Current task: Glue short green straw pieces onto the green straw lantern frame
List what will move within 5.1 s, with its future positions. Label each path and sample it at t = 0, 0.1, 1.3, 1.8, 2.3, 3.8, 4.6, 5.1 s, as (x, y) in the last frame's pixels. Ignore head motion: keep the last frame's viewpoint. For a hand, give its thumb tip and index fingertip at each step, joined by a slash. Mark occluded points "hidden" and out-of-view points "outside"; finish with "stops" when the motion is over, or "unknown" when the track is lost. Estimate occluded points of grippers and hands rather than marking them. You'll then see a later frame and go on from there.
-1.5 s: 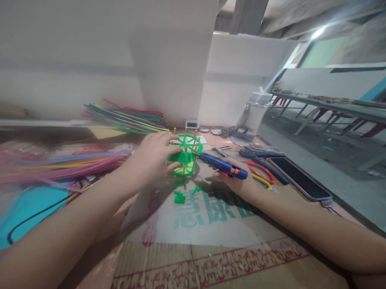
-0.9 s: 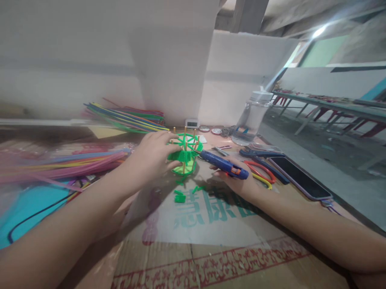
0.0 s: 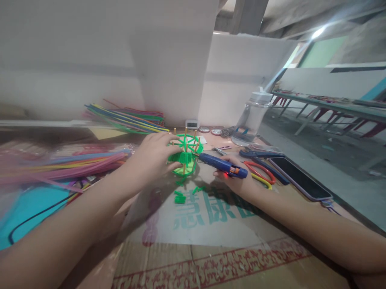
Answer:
blue hot glue gun: (223, 165) (222, 166) (222, 168) (223, 166) (222, 168) (208, 134) stops
short green straw piece: (199, 189) (199, 189) (199, 189) (199, 189) (199, 189) (199, 189) (194, 158) (196, 157)
right hand: (212, 172)/(216, 166) (212, 172)/(216, 167) (212, 175)/(214, 170) (213, 171)/(216, 167) (214, 176)/(216, 170) (212, 176)/(209, 176) (195, 159)/(197, 162) (199, 155)/(200, 163)

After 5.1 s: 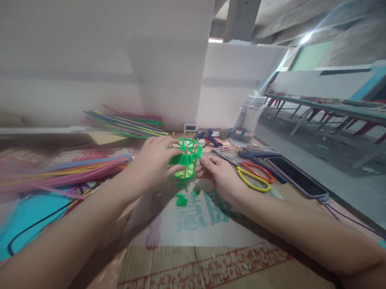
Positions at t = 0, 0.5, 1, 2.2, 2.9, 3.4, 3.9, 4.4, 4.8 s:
right hand: (199, 157)/(200, 165) (195, 159)/(197, 168) (192, 162)/(194, 172) (192, 159)/(194, 170) (194, 164)/(191, 161) (191, 165)/(190, 153) (192, 163)/(189, 156) (193, 166)/(191, 157) (194, 166)/(190, 155)

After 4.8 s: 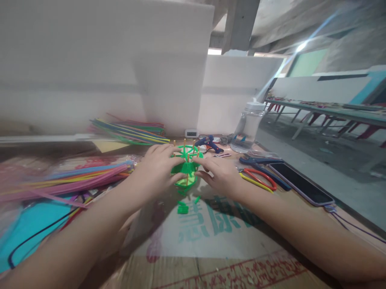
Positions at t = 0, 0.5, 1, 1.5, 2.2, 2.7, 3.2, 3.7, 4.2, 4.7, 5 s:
left hand: (184, 175)/(186, 162) (185, 174)/(185, 162) (181, 158)/(186, 158) (186, 167)/(192, 166) (186, 160)/(179, 162) (179, 156)/(177, 157) (197, 169)/(202, 165) (206, 180)/(210, 183) (143, 132)/(147, 142) (153, 142)/(155, 135) (165, 145)/(169, 144)
right hand: (196, 173)/(192, 162) (196, 173)/(193, 163) (197, 172)/(191, 169) (198, 171)/(189, 168) (203, 167)/(204, 175) (226, 134)/(231, 138) (213, 159)/(204, 161) (206, 179)/(189, 171) (222, 156)/(227, 166) (212, 186)/(215, 192) (224, 154)/(221, 158)

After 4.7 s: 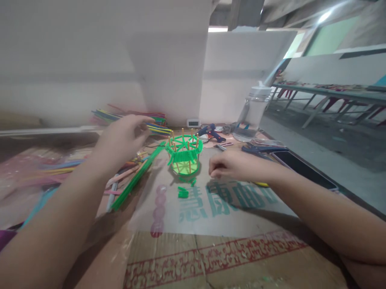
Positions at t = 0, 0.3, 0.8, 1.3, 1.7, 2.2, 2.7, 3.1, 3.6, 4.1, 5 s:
left hand: (152, 130)/(154, 124) (163, 133)/(168, 132) (188, 167)/(184, 148) (182, 147)/(178, 147) (179, 145)/(171, 152) (179, 146)/(181, 146) (182, 147)/(173, 151) (180, 145)/(175, 150) (185, 160)/(182, 151) (178, 164)/(181, 152) (194, 165)/(198, 152)
right hand: (211, 173)/(214, 178) (223, 142)/(221, 145) (200, 163)/(196, 152) (201, 160)/(200, 158) (201, 161)/(199, 160) (201, 161)/(199, 160) (202, 161)/(199, 160) (202, 162)/(197, 161) (200, 164)/(196, 167) (203, 174)/(197, 175) (200, 162)/(194, 159)

